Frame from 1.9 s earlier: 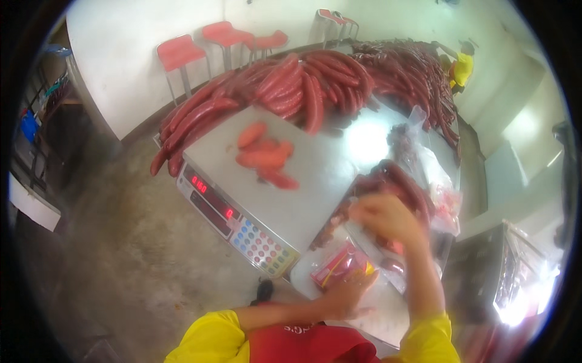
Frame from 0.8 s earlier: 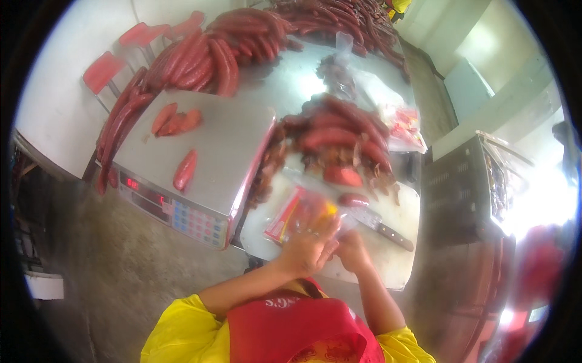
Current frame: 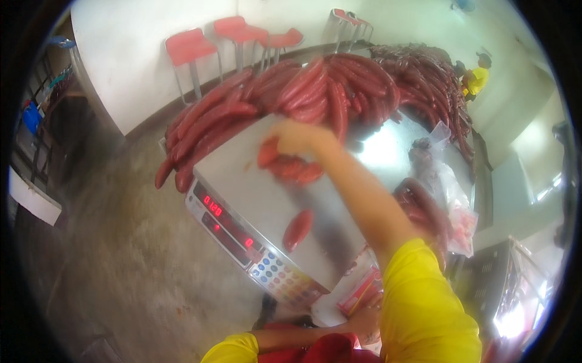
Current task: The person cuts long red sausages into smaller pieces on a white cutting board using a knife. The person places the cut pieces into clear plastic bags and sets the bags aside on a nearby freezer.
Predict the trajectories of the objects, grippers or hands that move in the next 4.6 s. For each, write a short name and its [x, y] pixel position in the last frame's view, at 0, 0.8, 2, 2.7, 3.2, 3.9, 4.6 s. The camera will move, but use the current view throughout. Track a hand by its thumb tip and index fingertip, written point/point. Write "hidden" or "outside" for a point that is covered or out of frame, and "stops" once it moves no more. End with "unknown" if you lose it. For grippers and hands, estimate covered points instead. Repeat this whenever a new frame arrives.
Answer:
clear plastic bag with red and yellow label: [362, 289] [367, 292] [354, 298] [371, 294] [365, 296] [370, 296] [364, 298]
sausage slice: [267, 152] [394, 331] hidden hidden hidden hidden hidden
sausage slice: [297, 230] [297, 230] [372, 284] hidden hidden hidden hidden
sausage slice: [308, 172] [308, 172] [308, 172] [308, 172] [310, 182] [401, 330] hidden
sausage slice: [286, 168] [286, 168] [286, 168] [286, 168] [286, 168] [286, 168] [312, 182]
left hand: [385, 333]/[396, 308] [386, 320]/[393, 299] [387, 325]/[392, 298] [391, 320]/[397, 301] [386, 333]/[396, 311] [394, 321]/[399, 301] [389, 329]/[395, 311]
right hand: [280, 152]/[266, 146] [395, 347]/[395, 328] [382, 293]/[385, 278] [381, 325]/[379, 320] [304, 183]/[305, 146] [403, 336]/[402, 326] [313, 199]/[309, 180]

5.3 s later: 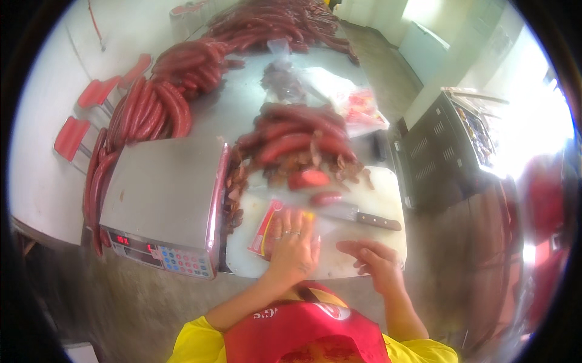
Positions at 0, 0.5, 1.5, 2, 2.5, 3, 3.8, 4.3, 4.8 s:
clear plastic bag with red and yellow label: [280, 229] [277, 224] [464, 231] [483, 197] [483, 148] hidden hidden hidden hidden
long knife with wooden handle: [350, 215] [350, 215] [350, 215] [350, 215] [350, 215] [350, 215] [349, 216] [350, 208] [351, 237]
short sausage chunk: [309, 179] [309, 179] [309, 179] [309, 179] [309, 179] [309, 179] [309, 179] [309, 194] [310, 232]
left hand: [318, 241]/[307, 216] [303, 234]/[299, 215] [462, 217]/[460, 220] [477, 183]/[473, 180] [446, 214]/[437, 215] [414, 313]/[405, 314] [313, 209]/[310, 198] [300, 206]/[295, 185] [306, 243]/[306, 234]
right hand: [350, 252]/[345, 241] [295, 222]/[295, 217] [465, 246]/[469, 231] [491, 201]/[490, 201] [486, 145]/[484, 142] [438, 188]/[434, 181] [360, 230]/[353, 209] [370, 221]/[365, 217] [406, 255]/[413, 255]

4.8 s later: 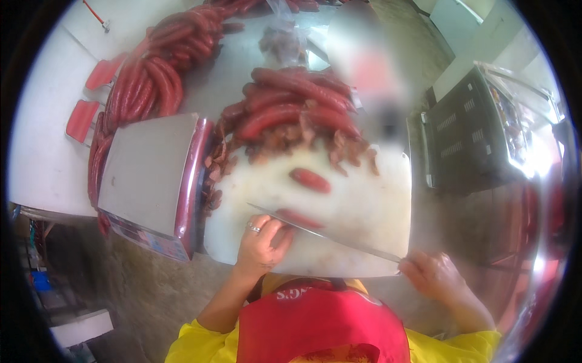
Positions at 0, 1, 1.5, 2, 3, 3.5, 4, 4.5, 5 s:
long knife with wooden handle: [332, 238] [342, 244] [326, 216] [383, 200] [360, 233] [376, 222] [383, 227] [386, 220] [401, 202]
short sausage chunk: [293, 221] [292, 222] [281, 224] [315, 188] [304, 178] [327, 195] [284, 179] [209, 182] [147, 184]
sausage end piece: [310, 180] [310, 180] [310, 180] [310, 180] [310, 180] [310, 180] [310, 180] [310, 180] [336, 195]
left hand: [288, 231]/[286, 223] [282, 228]/[282, 224] [284, 233]/[258, 210] [318, 199]/[309, 165] [314, 189]/[300, 165] [331, 208]/[331, 182] [294, 192]/[286, 169] [161, 146]/[146, 144] [332, 207]/[329, 192]
right hand: [400, 267]/[411, 265] [425, 278]/[434, 277] [384, 236]/[385, 251] [419, 247]/[411, 267] [392, 251]/[390, 277] [409, 253]/[401, 277] [411, 254]/[406, 276] [414, 257]/[407, 278] [421, 248]/[407, 267]

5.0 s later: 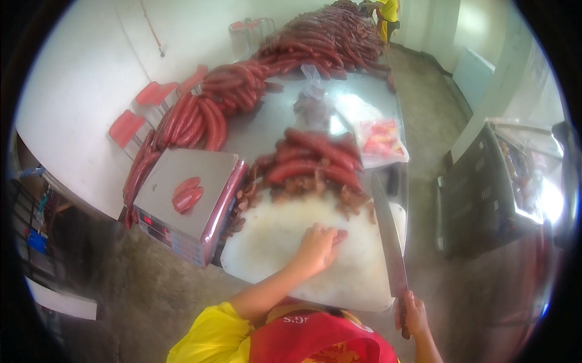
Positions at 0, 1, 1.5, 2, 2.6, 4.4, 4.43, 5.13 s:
long knife with wooden handle: [391, 245] [392, 237] [394, 261] [394, 257] [319, 247] [346, 286] [345, 286] [348, 248]
sausage end piece: [337, 237] [179, 181] stops
long red sausage: [293, 171] [300, 167] [309, 163] [310, 162] [280, 150] [317, 253] stops
left hand: [334, 248]/[333, 235] [292, 152]/[299, 157] [295, 150]/[291, 157] [295, 143]/[292, 152] [274, 110]/[269, 125] [313, 268]/[306, 253] [313, 267]/[307, 254] [316, 264]/[306, 248]
right hand: [410, 289]/[398, 309] [399, 288]/[383, 305] [392, 313]/[374, 325] [398, 311]/[382, 326] [360, 267]/[366, 276] [383, 326]/[394, 327] [382, 326]/[393, 326] [376, 283]/[384, 293]

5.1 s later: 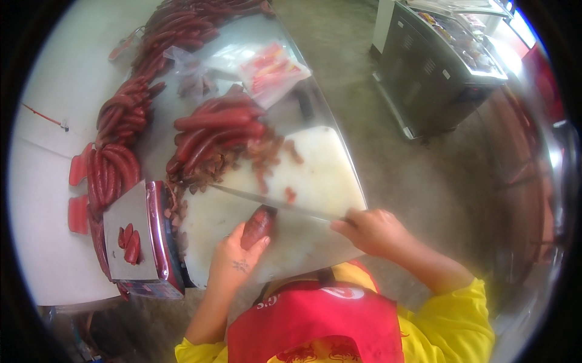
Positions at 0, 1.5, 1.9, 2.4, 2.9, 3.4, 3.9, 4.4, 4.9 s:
long knife with wooden handle: [286, 206] [290, 174] [322, 217] [285, 219] [296, 227] [294, 233] [299, 239] [311, 169] [321, 147]
long red sausage: [257, 229] [248, 246] [257, 229] [255, 224] [241, 226] [229, 228] [220, 228] [206, 226] [206, 226]
bunch of sausage slices: hidden hidden hidden hidden [305, 214] [305, 214] [305, 214] [290, 201] [277, 145]
left hand: [265, 240]/[249, 228] [299, 259]/[285, 226] [295, 237]/[284, 221] [300, 238]/[290, 236] [299, 239]/[291, 236] [287, 241]/[279, 238] [276, 241]/[266, 238] [306, 224]/[294, 201] [288, 155]/[287, 147]
right hand: [339, 229]/[358, 231] [355, 193]/[366, 202] [389, 235]/[404, 237] [356, 227]/[374, 222] [360, 244]/[381, 240] [363, 254]/[384, 250] [374, 262]/[391, 257] [372, 213]/[383, 231] [386, 204]/[387, 228]

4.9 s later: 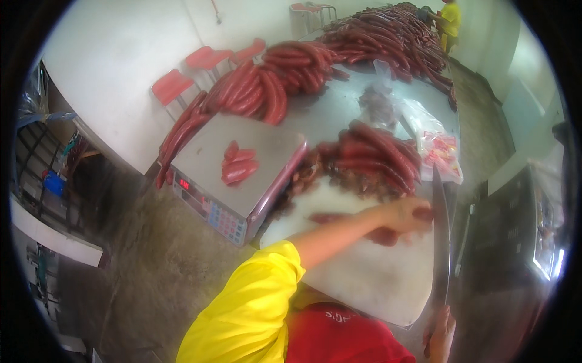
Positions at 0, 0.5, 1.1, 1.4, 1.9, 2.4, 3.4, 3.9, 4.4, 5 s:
long knife with wooden handle: [441, 240] [466, 225] [432, 210] [422, 232] [376, 301] [354, 266] [399, 235] [409, 240] [385, 289] [368, 264]
long red sausage: [350, 224] [350, 224] [354, 232] [349, 251] [349, 260] [346, 257] [331, 264] [359, 268] [359, 260] [355, 253]
bunch of sausage slices: [420, 215] [315, 146] [248, 149] stops
sausage slices: hidden hidden hidden hidden hidden [361, 266] [260, 161] [253, 171] stops
left hand: [425, 229]/[426, 223] [322, 122]/[324, 124] [349, 234]/[367, 214] [357, 265]/[368, 249] [354, 281]/[353, 274] [352, 284]/[351, 278] [272, 186]/[265, 161] [361, 272]/[363, 255] [360, 273]/[357, 267] [356, 270]/[357, 265]
right hand: [447, 305]/[430, 321] [458, 289]/[437, 301] [439, 286]/[418, 301] [430, 299]/[412, 313] [406, 352]/[413, 359] [378, 313]/[385, 322] [423, 287]/[412, 306] [423, 296]/[412, 311] [426, 335]/[435, 338] [411, 312]/[418, 317]

